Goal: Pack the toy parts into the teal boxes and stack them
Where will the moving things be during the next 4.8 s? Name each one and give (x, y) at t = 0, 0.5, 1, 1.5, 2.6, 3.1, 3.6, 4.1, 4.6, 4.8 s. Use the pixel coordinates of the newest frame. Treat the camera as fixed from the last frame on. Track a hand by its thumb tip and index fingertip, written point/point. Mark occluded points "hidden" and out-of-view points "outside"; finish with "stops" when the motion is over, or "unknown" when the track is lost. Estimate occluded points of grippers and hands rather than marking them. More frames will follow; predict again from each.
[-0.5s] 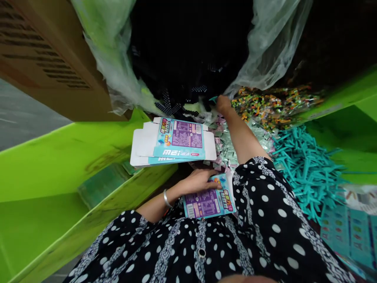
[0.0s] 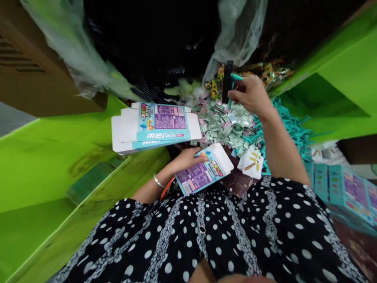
teal toy box: (201, 171) (213, 177) (220, 175) (223, 169) (218, 171) (226, 180) (225, 191) (222, 184) (223, 180) (226, 181)
black pegboard piece: (227, 81) (230, 154) (235, 156) (241, 159) hidden (251, 173) (249, 193) (248, 177) hidden hidden
teal plastic tool: (234, 82) (237, 157) hidden hidden hidden hidden hidden hidden hidden hidden
bag of colorful beads: hidden hidden hidden hidden hidden (228, 134) (240, 147) (253, 161) (245, 169) hidden
left hand: (208, 159)/(204, 157) (222, 163)/(215, 159) (227, 162)/(219, 156) (223, 158)/(217, 149) (219, 157)/(211, 155) (227, 170)/(223, 156) (232, 185)/(226, 170) (230, 171)/(226, 163) (230, 170)/(223, 158) (231, 169)/(224, 160)
right hand: (224, 93)/(228, 94) (230, 162)/(244, 159) (237, 159)/(239, 155) (272, 135)/(268, 140) unknown

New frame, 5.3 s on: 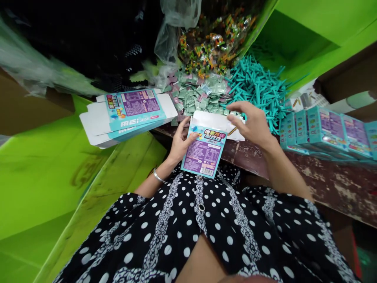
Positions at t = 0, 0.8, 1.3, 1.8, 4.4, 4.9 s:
teal toy box: (204, 149) (208, 160) (211, 159) (210, 159) (363, 131) (363, 131)
teal toy box: (131, 109) (131, 109) (131, 109) (131, 109) hidden (188, 155)
left hand: (199, 134)/(192, 119) (205, 131)/(199, 134) (211, 133)/(212, 135) (211, 133)/(210, 137) unknown
right hand: (223, 120)/(222, 117) (221, 138)/(225, 138) (219, 137)/(211, 135) (220, 142)/(210, 137) (278, 127)/(268, 117) (212, 150)/(215, 148)

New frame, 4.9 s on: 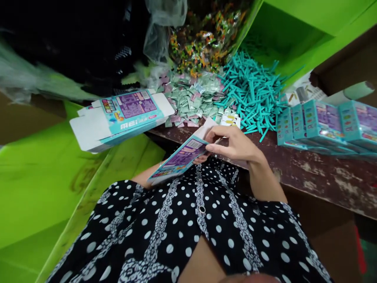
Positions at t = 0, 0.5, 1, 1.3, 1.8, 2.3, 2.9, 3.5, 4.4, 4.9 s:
teal toy box: (181, 156) (184, 147) (197, 135) (197, 150) (198, 156) (197, 159) (194, 162) (204, 136) (177, 152) (178, 152)
right hand: (203, 149)/(207, 148) (208, 158)/(196, 150) (217, 124)/(224, 98) (209, 124)/(212, 110) (212, 126)/(217, 122) (202, 131)/(199, 134) (202, 142)/(196, 137) (227, 131)/(230, 129) (235, 125)/(236, 123) (228, 138)/(230, 132)

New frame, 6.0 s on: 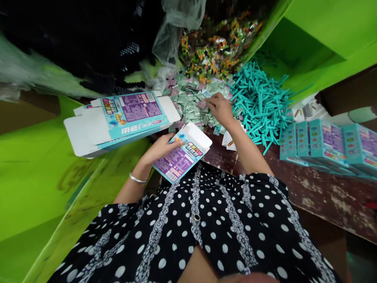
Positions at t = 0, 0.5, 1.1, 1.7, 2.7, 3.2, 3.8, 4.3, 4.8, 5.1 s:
teal toy box: (180, 155) (186, 152) (187, 153) (185, 158) (204, 146) (198, 148) (196, 141) (197, 139) (198, 128) (198, 130)
teal plastic tool: hidden hidden (270, 137) (108, 60) (232, 107) (215, 113) (197, 119) (201, 103) hidden hidden
black pegboard piece: hidden hidden hidden hidden (200, 118) (196, 117) (191, 112) (190, 110) hidden hidden
bag of colorful beads: hidden hidden hidden hidden hidden hidden hidden hidden (213, 59) (204, 60)
left hand: (187, 142)/(181, 143) (191, 138)/(185, 139) (191, 138)/(186, 140) (193, 140)/(190, 135) (201, 133)/(196, 133) (198, 133)/(193, 132) (193, 128)/(189, 126) (193, 127)/(189, 124) (192, 129)/(182, 114) (190, 129)/(181, 114)
right hand: (207, 105)/(203, 102) (256, 125)/(253, 125) (268, 137)/(268, 140) (115, 79)/(114, 75) (227, 116)/(226, 117) (208, 127)/(200, 124) (198, 125)/(209, 126) (203, 108)/(202, 110) (210, 58)/(211, 55) (198, 66)/(202, 48)

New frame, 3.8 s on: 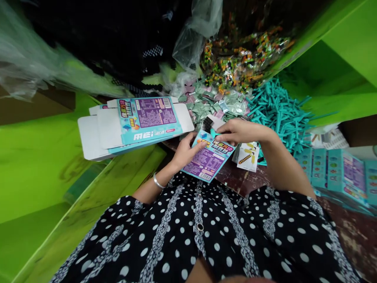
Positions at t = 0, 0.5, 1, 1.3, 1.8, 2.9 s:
teal toy box: (208, 156) (210, 154) (216, 146) (216, 149) (214, 164) (220, 194)
teal plastic tool: (214, 134) (220, 118) hidden hidden hidden hidden
bag of colorful beads: hidden hidden (236, 72) (226, 71) (269, 87) hidden
left hand: (207, 142)/(202, 138) (208, 142)/(202, 136) (209, 148)/(200, 129) (208, 148)/(199, 128) (213, 149)/(208, 141) (217, 166)/(215, 158)
right hand: (214, 141)/(225, 143) (222, 125)/(220, 125) (234, 71)/(234, 67) (218, 76)/(225, 58) (280, 78)/(298, 52) (240, 176)/(232, 166)

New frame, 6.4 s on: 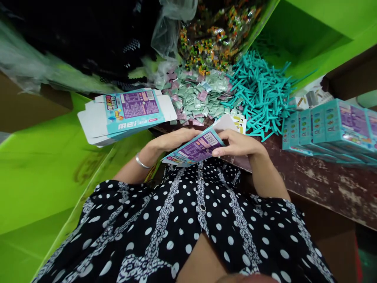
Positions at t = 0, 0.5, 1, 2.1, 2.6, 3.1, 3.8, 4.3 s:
teal toy box: (197, 147) (207, 134) (204, 149) (201, 157) (206, 152) (188, 161) (189, 149) (180, 147)
white picture card: (239, 123) (239, 123) (239, 123) (239, 123) (239, 123) (235, 130) (210, 133) hidden
left hand: (203, 134)/(206, 143) (194, 119)/(190, 105) (195, 124)/(189, 127) (196, 141)/(197, 136) (200, 157)/(198, 129) (198, 152)/(195, 148) (195, 140)/(192, 134) (188, 134)/(183, 136)
right hand: (210, 159)/(203, 154) (229, 126)/(235, 97) (220, 126)/(221, 131) (210, 143)/(203, 132) (228, 151)/(226, 143) (232, 144)/(238, 131) (216, 129)/(220, 134) (209, 111)/(203, 109)

